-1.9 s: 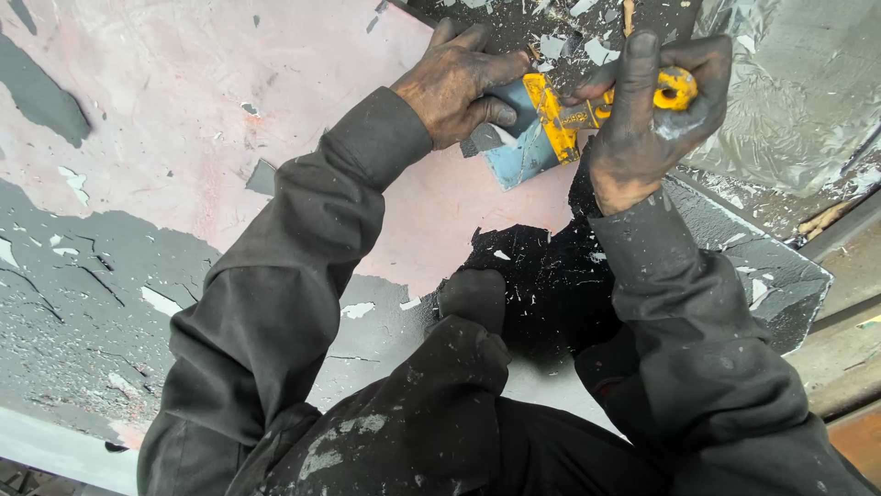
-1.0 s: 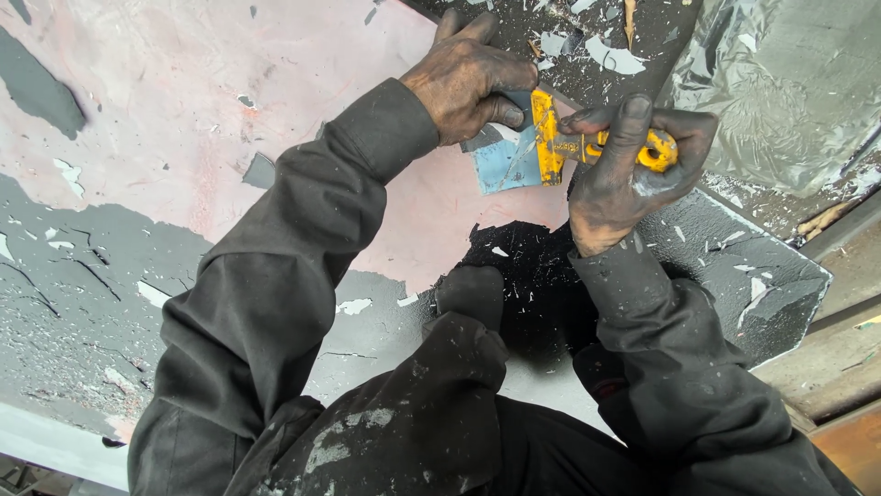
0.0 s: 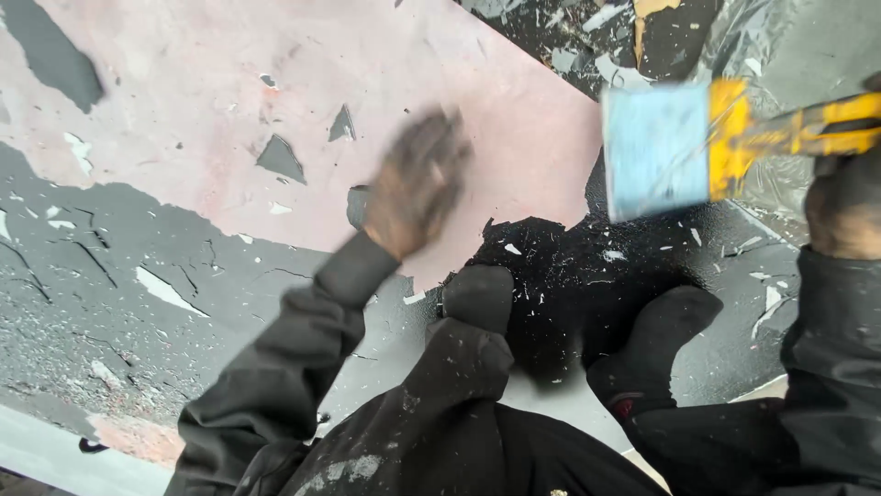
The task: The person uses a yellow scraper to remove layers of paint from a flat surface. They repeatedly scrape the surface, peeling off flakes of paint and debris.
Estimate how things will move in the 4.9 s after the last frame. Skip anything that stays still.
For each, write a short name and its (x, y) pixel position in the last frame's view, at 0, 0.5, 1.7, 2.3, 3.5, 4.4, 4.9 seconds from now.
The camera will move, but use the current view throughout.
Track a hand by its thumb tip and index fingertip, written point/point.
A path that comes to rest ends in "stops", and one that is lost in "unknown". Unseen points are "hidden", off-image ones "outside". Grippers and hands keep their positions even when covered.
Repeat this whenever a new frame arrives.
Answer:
yellow-handled paint scraper: (736, 138) (691, 131) (560, 50) (522, 96) (691, 92) (592, 276) (640, 107)
triangular gray paint flake: (279, 158) (260, 110) outside stops
left hand: (454, 177)/(464, 139) (367, 137)/(299, 111) (570, 99)/(542, 66) (560, 133)/(520, 94) (630, 136)/(657, 64) (579, 303)/(587, 277) (647, 156)/(630, 115)
right hand: (869, 125)/(841, 121) (865, 99)/(806, 118) (541, 94)/outside (560, 120)/(540, 27) (643, 121)/(747, 54) (595, 299)/(610, 262) (677, 154)/(663, 90)

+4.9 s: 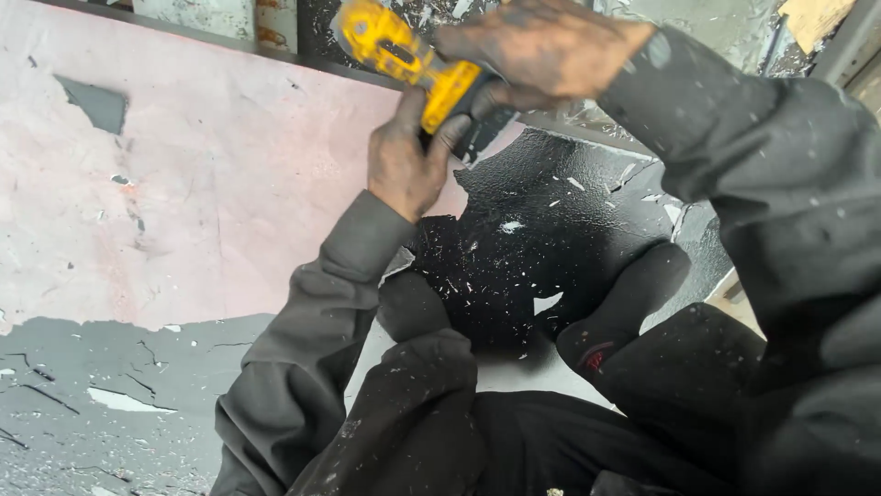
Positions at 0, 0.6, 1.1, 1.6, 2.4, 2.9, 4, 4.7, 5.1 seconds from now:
yellow-handled paint scraper: (435, 80) (458, 72) (533, 89) (576, 131) (507, 295) (400, 96) (423, 151) (500, 277) (440, 132)
left hand: (465, 120)/(434, 90) (472, 137)/(434, 71) (491, 144)/(502, 65) (509, 157)/(553, 103) (503, 321)/(490, 274) (421, 166)/(372, 130) (432, 189)/(400, 139) (477, 303)/(490, 276) (482, 161)/(457, 147)
right hand: (493, 106)/(445, 55) (487, 117)/(486, 65) (511, 132)/(531, 77) (551, 163)/(573, 119) (540, 304)/(522, 278) (432, 147)/(420, 79) (459, 189)/(455, 150) (525, 296)/(509, 271) (497, 125)/(461, 90)

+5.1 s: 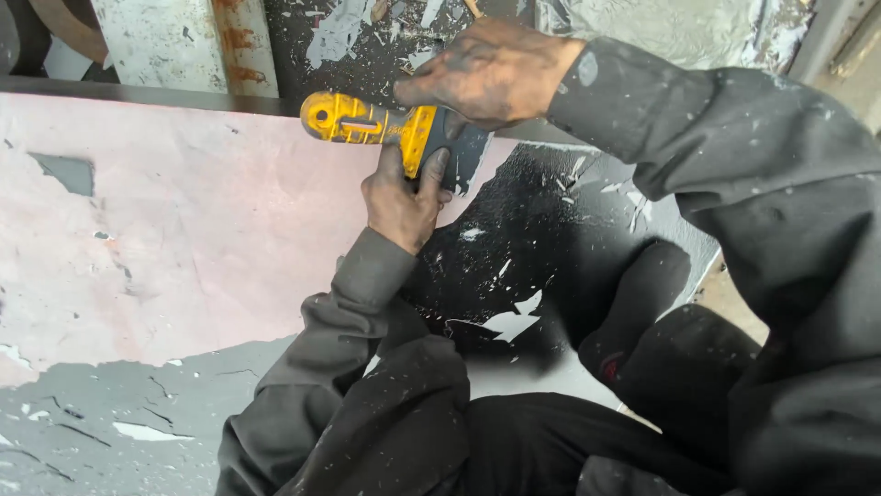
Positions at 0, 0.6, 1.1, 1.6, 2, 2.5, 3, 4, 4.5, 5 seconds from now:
yellow-handled paint scraper: (399, 132) (490, 195) (435, 138) (475, 140) (549, 209) (468, 198) (402, 198) (511, 207) (466, 205) (508, 229)
left hand: (444, 153)/(420, 144) (516, 226)/(502, 194) (480, 181)/(438, 139) (482, 195)/(452, 134) (520, 255)/(525, 201) (479, 249)/(456, 211) (440, 231)/(396, 201) (462, 224)/(487, 203) (460, 241)/(436, 218) (462, 244)/(475, 222)
right hand: (455, 114)/(410, 87) (536, 216)/(502, 171) (484, 150)/(450, 98) (508, 169)/(511, 137) (550, 258)/(565, 227) (505, 230)/(495, 192) (472, 197)/(430, 163) (510, 232)/(519, 207) (491, 222)/(492, 203) (496, 251)/(514, 237)

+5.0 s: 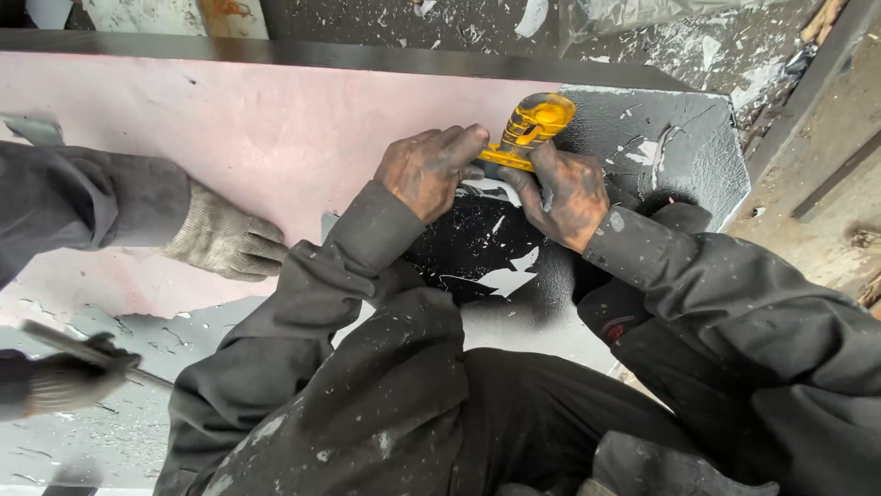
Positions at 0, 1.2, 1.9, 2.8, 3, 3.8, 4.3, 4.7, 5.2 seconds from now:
yellow-handled paint scraper: (520, 145) (462, 87) (501, 120) (426, 89) (431, 93) (385, 152) (398, 135) (415, 118) (439, 131)
left hand: (468, 162)/(485, 130) (427, 129)/(416, 78) (449, 148)/(463, 98) (408, 134)/(371, 77) (413, 141)/(383, 88) (413, 181)/(374, 175) (414, 174)/(367, 146) (421, 166)/(387, 124) (426, 180)/(405, 126)
right hand: (506, 172)/(526, 155) (462, 156)/(472, 104) (477, 176)/(496, 153) (447, 137)/(442, 86) (454, 148)/(457, 101) (444, 167)/(406, 136) (443, 156)/(411, 117) (451, 160)/(433, 110) (447, 161)/(455, 126)

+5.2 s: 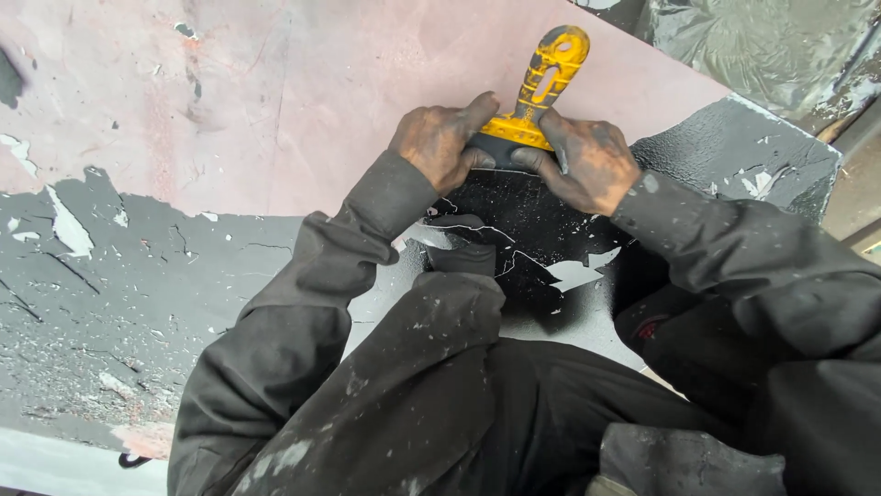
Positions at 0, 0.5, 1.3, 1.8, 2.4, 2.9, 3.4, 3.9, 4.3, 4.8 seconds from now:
yellow-handled paint scraper: (524, 117) (503, 110) (524, 152) (507, 149) (463, 147) (542, 187) (563, 112) (682, 14) outside hidden
large dark gray paint flake: hidden hidden hidden hidden (480, 210) (512, 235) (549, 192) (555, 75) outside hidden
left hand: (488, 162)/(491, 99) (484, 152)/(473, 102) (484, 176)/(498, 131) (474, 175)/(472, 133) (459, 189)/(441, 159) (498, 192)/(492, 171) (542, 220)/(546, 138) (505, 123)/(504, 103) (450, 103)/(427, 71) (436, 138)/(422, 111)
right hand: (521, 152)/(541, 118) (506, 144)/(509, 120) (511, 181)/(525, 173) (502, 180)/(511, 158) (475, 184)/(479, 159) (524, 213)/(535, 202) (559, 154)/(559, 157) (696, 52)/(715, 63) (735, 0)/outside unknown

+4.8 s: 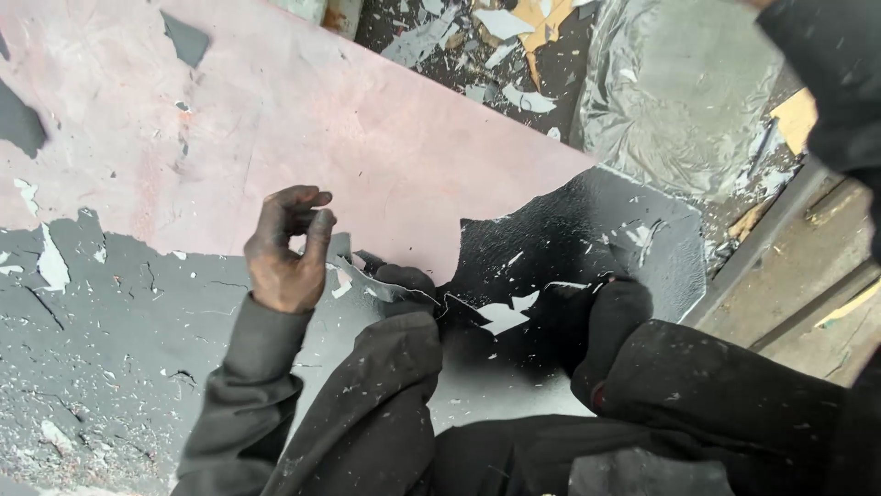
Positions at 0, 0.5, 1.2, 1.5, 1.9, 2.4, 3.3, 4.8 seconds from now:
yellow-handled paint scraper: hidden hidden (511, 49) (486, 65) (466, 90) (496, 77) outside (633, 33)
left hand: (319, 213)/(305, 194) (366, 206)/(360, 180) (504, 137)/(461, 81) (496, 115)/(449, 84) (485, 115)/(444, 92) (514, 126)/(474, 91) (562, 61)/outside (572, 64)/(574, 5)

